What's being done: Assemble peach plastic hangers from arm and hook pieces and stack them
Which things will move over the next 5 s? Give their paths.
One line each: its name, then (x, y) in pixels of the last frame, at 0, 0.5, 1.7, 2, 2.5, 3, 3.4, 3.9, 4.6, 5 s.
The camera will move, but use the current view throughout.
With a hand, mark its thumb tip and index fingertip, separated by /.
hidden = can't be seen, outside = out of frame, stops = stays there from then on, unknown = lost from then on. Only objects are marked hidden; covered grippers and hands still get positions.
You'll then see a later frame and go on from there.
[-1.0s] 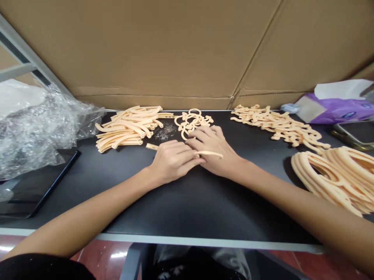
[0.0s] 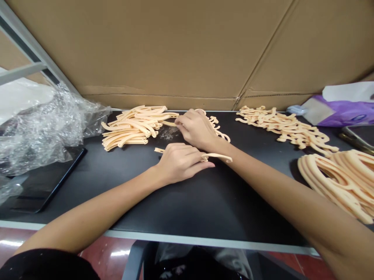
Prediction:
peach hanger hook with one arm: (205, 157) (201, 151) (193, 145) (194, 145) (197, 148) (203, 152) (199, 148) (200, 156) (201, 155) (198, 156)
peach slotted hanger arm: (173, 124) (214, 121) (233, 145) (243, 156) (234, 163) (237, 160) (234, 144) (241, 143) (243, 142) (239, 145)
left hand: (214, 166)/(203, 162) (209, 158)/(201, 160) (201, 147)/(196, 148) (201, 150)/(197, 150) (202, 152)/(201, 149) (206, 156)/(206, 154) (203, 151)/(203, 152) (204, 156)/(200, 156) (203, 155)/(205, 156) (204, 157)/(203, 157)
right hand: (180, 123)/(176, 125) (219, 116)/(212, 117) (242, 121)/(242, 116) (225, 132)/(225, 128) (214, 148)/(215, 146) (214, 151)/(211, 148) (214, 157)/(209, 148) (221, 152)/(217, 146) (222, 151)/(219, 145) (219, 155)/(215, 151)

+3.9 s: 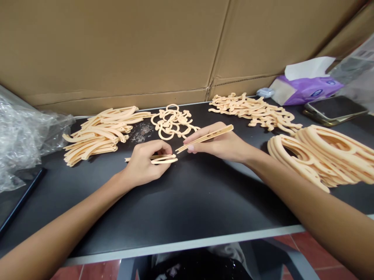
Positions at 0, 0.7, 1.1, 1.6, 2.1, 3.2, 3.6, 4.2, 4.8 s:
left hand: (174, 157)/(171, 158) (174, 156)/(176, 156) (175, 157)/(175, 158) (175, 157)/(173, 155) (174, 156)/(176, 154) (177, 159)/(177, 159) (175, 162)/(179, 162) (176, 161)/(180, 162) (176, 159)/(176, 158)
right hand: (188, 151)/(185, 144) (189, 150)/(186, 144) (185, 155)/(182, 150) (187, 152)/(183, 147) (189, 147)/(187, 141) (191, 150)/(186, 147) (191, 153)/(185, 151) (191, 156)/(186, 153) (188, 158)/(185, 154)

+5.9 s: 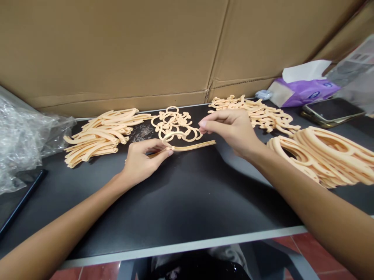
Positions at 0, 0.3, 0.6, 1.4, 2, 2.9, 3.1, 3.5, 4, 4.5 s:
peach hanger hook with one arm: (169, 147) (170, 145) (169, 141) (174, 142) (173, 143) (173, 143) (173, 143) (173, 143) (174, 140) (171, 148)
peach slotted hanger arm: (195, 146) (192, 149) (189, 150) (190, 153) (193, 152) (201, 150) (201, 150) (201, 150) (201, 149) (196, 149)
left hand: (173, 151)/(170, 152) (172, 149)/(169, 148) (168, 147)/(169, 142) (167, 152)/(169, 154) (177, 207)/(181, 179) (178, 211)/(178, 178) (178, 211)/(178, 177) (177, 211)/(179, 179) (173, 158)/(172, 142) (165, 162)/(174, 150)
right hand: (198, 126)/(200, 128) (187, 154)/(186, 150) (188, 150)/(187, 154) (190, 149)/(192, 155) (192, 149)/(191, 154) (197, 211)/(195, 173) unknown

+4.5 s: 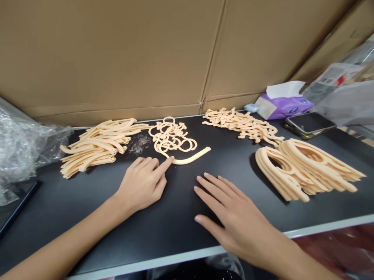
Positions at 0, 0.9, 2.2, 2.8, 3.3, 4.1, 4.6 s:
peach hanger hook with one arm: (169, 158) (164, 164) (152, 153) (153, 150) (128, 169) (127, 177) (129, 178)
peach slotted hanger arm: (192, 159) (190, 166) (177, 160) (176, 156) (161, 171) (162, 176) (161, 178)
peach notched hanger end piece: hidden hidden (199, 149) (197, 151) (184, 170) (188, 163) (188, 178)
left hand: (163, 172)/(171, 160) (162, 172)/(171, 166) (149, 160)/(158, 154) (154, 163)/(161, 150) (169, 178)/(173, 175) (171, 178)/(173, 177) (171, 180)/(173, 181)
right hand: (201, 213)/(196, 190) (230, 123)/(231, 125) (196, 152)/(198, 155) (194, 158)/(203, 162) (179, 172)/(181, 178) (186, 163)/(191, 171) (185, 174)/(196, 182)

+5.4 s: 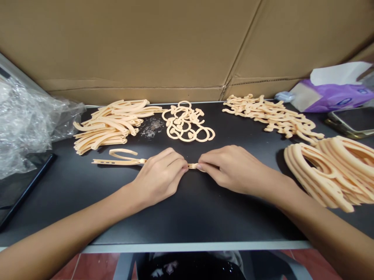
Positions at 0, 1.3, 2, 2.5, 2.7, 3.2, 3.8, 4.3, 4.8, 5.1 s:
peach hanger hook with one arm: (138, 161) (135, 163) (163, 131) (168, 108) (175, 120) (180, 123) (182, 126) (183, 125) (182, 123) (182, 127)
peach slotted hanger arm: (172, 165) (170, 162) (190, 138) (197, 124) (200, 134) (208, 141) (210, 145) stops
peach notched hanger end piece: (200, 166) (195, 161) (221, 138) (243, 129) (234, 137) (253, 149) (256, 155) (256, 157) (250, 156) (248, 150)
peach notched hanger end piece: hidden hidden hidden hidden hidden hidden hidden (235, 127) (235, 121) (221, 123)
left hand: (186, 168)/(187, 171) (183, 164)/(183, 167) (172, 153)/(168, 156) (158, 132)/(156, 121) (162, 137)/(163, 131) (166, 142)/(168, 135) stops
right hand: (199, 165)/(210, 174) (198, 163)/(201, 167) (219, 138)/(217, 145) (231, 129)/(226, 136) (231, 136)/(229, 144) (258, 121)/(250, 125) (257, 123)/(247, 123) (238, 126)/(230, 127) (231, 122)/(225, 123) (239, 119)/(241, 122)

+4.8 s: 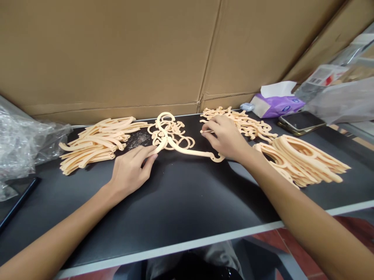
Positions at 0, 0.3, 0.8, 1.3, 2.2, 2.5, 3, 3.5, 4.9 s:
peach hanger hook with one arm: (165, 136) (166, 139) (168, 137) (172, 139) (179, 139) (179, 138) (181, 136) (181, 136) (184, 130)
peach slotted hanger arm: (191, 152) (192, 152) (186, 150) (187, 151) (197, 143) (196, 144) (198, 143) (198, 143) (200, 137)
peach notched hanger end piece: (222, 158) (220, 154) (225, 150) (229, 153) (228, 136) (227, 137) (229, 138) (230, 138) (229, 133)
peach notched hanger end piece: (209, 131) (193, 134) (171, 164) (168, 162) (151, 150) (149, 148) (147, 145) (143, 160) (144, 155)
left hand: (154, 155)/(156, 149) (154, 155)/(155, 149) (156, 160)/(161, 154) (160, 162)/(160, 163) (152, 152)/(152, 159) (150, 151)/(150, 160) (148, 147)/(149, 146) (148, 155)/(145, 160) (156, 155)/(149, 164)
right hand: (205, 132)/(202, 132) (204, 130)/(207, 132) (179, 163)/(183, 165) (173, 167)/(175, 163) (184, 145)/(185, 144) (185, 144)/(186, 144) (187, 143)/(188, 142) (187, 143)/(188, 141) (187, 142)/(192, 140)

